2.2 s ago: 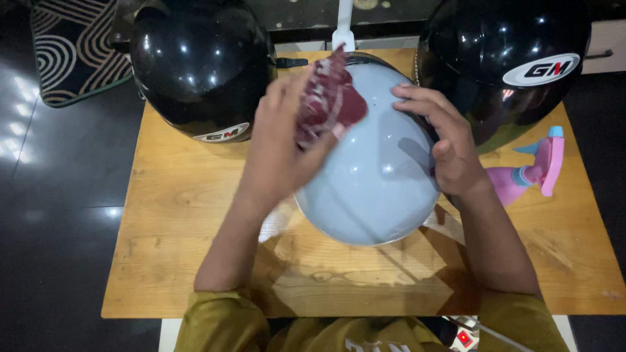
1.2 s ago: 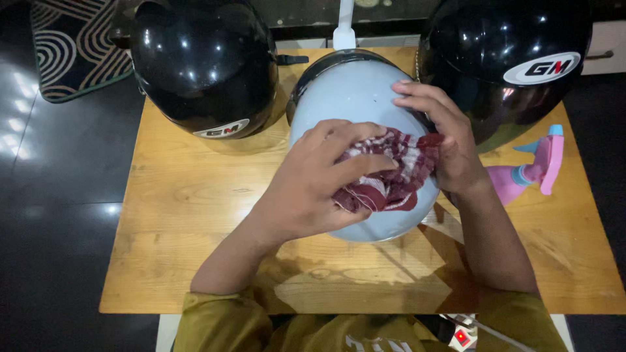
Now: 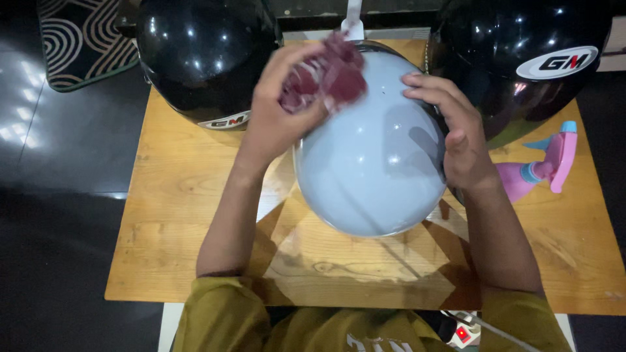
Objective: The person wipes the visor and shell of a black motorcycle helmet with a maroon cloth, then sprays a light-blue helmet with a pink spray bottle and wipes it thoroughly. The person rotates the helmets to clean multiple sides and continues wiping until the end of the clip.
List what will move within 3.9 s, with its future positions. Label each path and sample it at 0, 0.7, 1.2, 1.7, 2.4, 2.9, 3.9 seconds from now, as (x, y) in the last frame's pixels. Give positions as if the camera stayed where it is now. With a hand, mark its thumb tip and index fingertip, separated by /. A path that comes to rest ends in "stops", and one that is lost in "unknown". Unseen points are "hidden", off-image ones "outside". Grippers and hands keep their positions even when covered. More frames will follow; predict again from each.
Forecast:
maroon patterned cloth: (326, 78) (366, 123) (372, 131) (365, 129) (315, 94) (322, 122) (309, 91)
left hand: (341, 103)/(330, 44) (354, 159)/(361, 111) (354, 175)/(357, 118) (356, 172)/(358, 110) (332, 117)/(324, 55) (341, 165)/(350, 83) (319, 113)/(308, 49)
right hand: (461, 135)/(409, 96) (467, 138)/(411, 99) (462, 136)/(413, 90) (461, 137)/(409, 93) (444, 137)/(405, 97) (432, 138)/(406, 94) (418, 133)/(407, 95)

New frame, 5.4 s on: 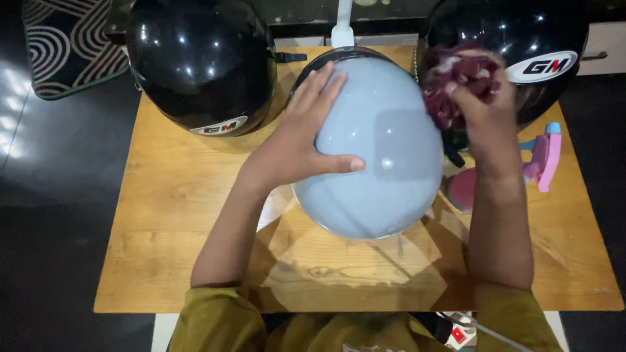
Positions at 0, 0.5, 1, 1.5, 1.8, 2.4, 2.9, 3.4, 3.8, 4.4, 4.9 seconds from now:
maroon patterned cloth: (461, 85) (445, 78) (403, 51) (432, 58) (409, 139) (407, 149) (450, 160) (416, 147) (460, 135) (427, 141) (437, 137)
left hand: (361, 173)/(343, 74) (345, 194)/(337, 76) (347, 181)/(317, 62) (346, 182)/(319, 63) (342, 184)/(320, 62) (343, 184)/(323, 64) (338, 185)/(322, 66) (340, 188)/(328, 73) (340, 188)/(337, 80) (345, 192)/(340, 82) (344, 192)/(338, 81)
right hand: (440, 92)/(461, 52) (415, 96)/(431, 54) (387, 58)/(392, 20) (403, 74)/(414, 39) (390, 171)/(417, 120) (407, 178)/(413, 144) (432, 189)/(422, 161) (397, 170)/(424, 143) (459, 147)/(453, 118) (419, 159)/(435, 135) (430, 156)/(451, 122)

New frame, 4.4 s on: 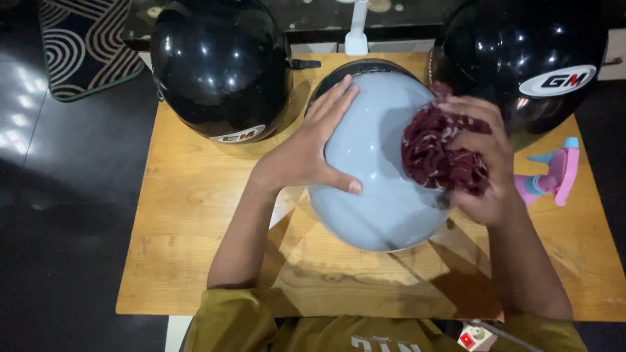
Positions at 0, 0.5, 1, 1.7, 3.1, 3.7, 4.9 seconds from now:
maroon patterned cloth: (443, 147) (452, 143) (452, 145) (445, 195) (442, 137) (405, 194) (413, 170)
left hand: (359, 196)/(355, 88) (358, 196)/(353, 88) (356, 198)/(354, 90) (355, 199)/(356, 91) (354, 194)/(356, 91) (350, 194)/(352, 89) (347, 175)/(351, 85)
right hand: (434, 164)/(451, 141) (445, 161)/(465, 128) (439, 148)/(472, 124) (435, 200)/(457, 176) (429, 160)/(444, 111) (402, 223)/(409, 177) (398, 204)/(411, 166)

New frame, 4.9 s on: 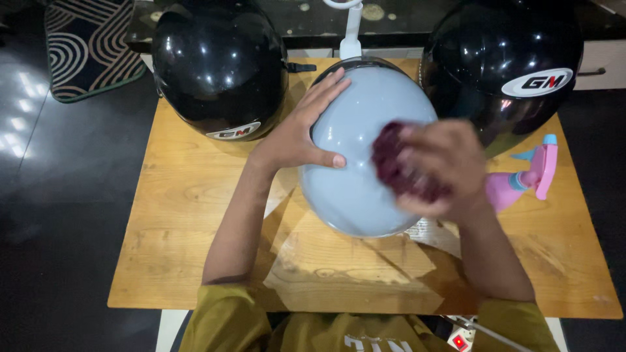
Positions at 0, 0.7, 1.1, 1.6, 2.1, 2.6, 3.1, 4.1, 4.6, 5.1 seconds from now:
maroon patterned cloth: (406, 164) (426, 145) (404, 170) (459, 131) (448, 132) (430, 152) (421, 184) (455, 132) (420, 155) (410, 173)
left hand: (343, 169)/(348, 82) (347, 155)/(355, 99) (348, 155)/(356, 99) (346, 154)/(356, 101) (345, 158)/(355, 103) (346, 162)/(358, 104) stops
right hand: (391, 197)/(404, 160) (411, 170)/(428, 128) (391, 199)/(400, 158) (448, 164)/(444, 119) (436, 163)/(440, 131) (416, 183)/(431, 160) (412, 195)/(433, 185) (413, 165)/(450, 129) (399, 183)/(419, 154) (397, 196)/(411, 170)

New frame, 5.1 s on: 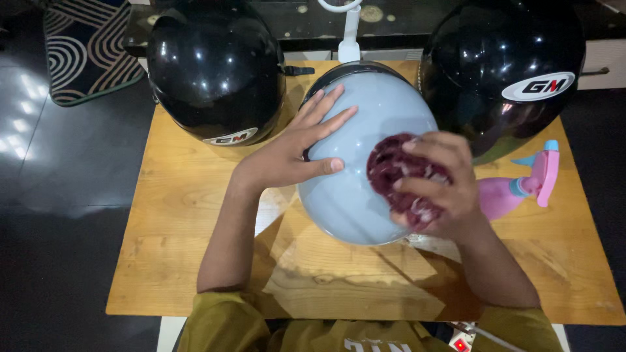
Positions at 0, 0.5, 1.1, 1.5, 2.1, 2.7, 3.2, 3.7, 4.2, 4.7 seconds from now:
maroon patterned cloth: (406, 179) (413, 164) (436, 132) (443, 131) (416, 166) (438, 146) (443, 125) (444, 126) (436, 150) (431, 153)
right hand: (393, 202)/(407, 176) (394, 195)/(409, 166) (415, 168)/(433, 133) (431, 137)/(445, 133) (409, 194)/(412, 189) (411, 184)/(427, 138) (433, 147)/(432, 127) (426, 156)/(438, 107) (413, 181)/(455, 140) (411, 182)/(442, 152)

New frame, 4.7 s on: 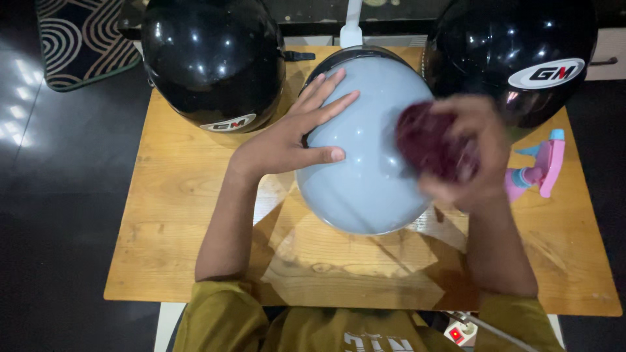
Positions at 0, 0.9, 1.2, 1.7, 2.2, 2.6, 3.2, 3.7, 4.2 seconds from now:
maroon patterned cloth: (437, 142) (436, 131) (348, 195) (303, 114) (299, 126) (349, 110) (349, 135) (340, 127) (327, 214)
left hand: (342, 162)/(356, 97) (312, 158)/(303, 113) (309, 165)/(301, 117) (305, 166)/(298, 121) (306, 168)/(296, 120) (363, 142)/(333, 78) (358, 161)/(318, 119) (358, 158)/(321, 113) (325, 212)/(305, 202)
right hand: (416, 171)/(449, 140) (398, 156)/(445, 122) (330, 215)/(330, 182) (307, 141)/(296, 90) (311, 142)/(290, 94) (409, 129)/(402, 61) (418, 140)/(417, 87) (420, 166)/(417, 103) (434, 181)/(450, 112)

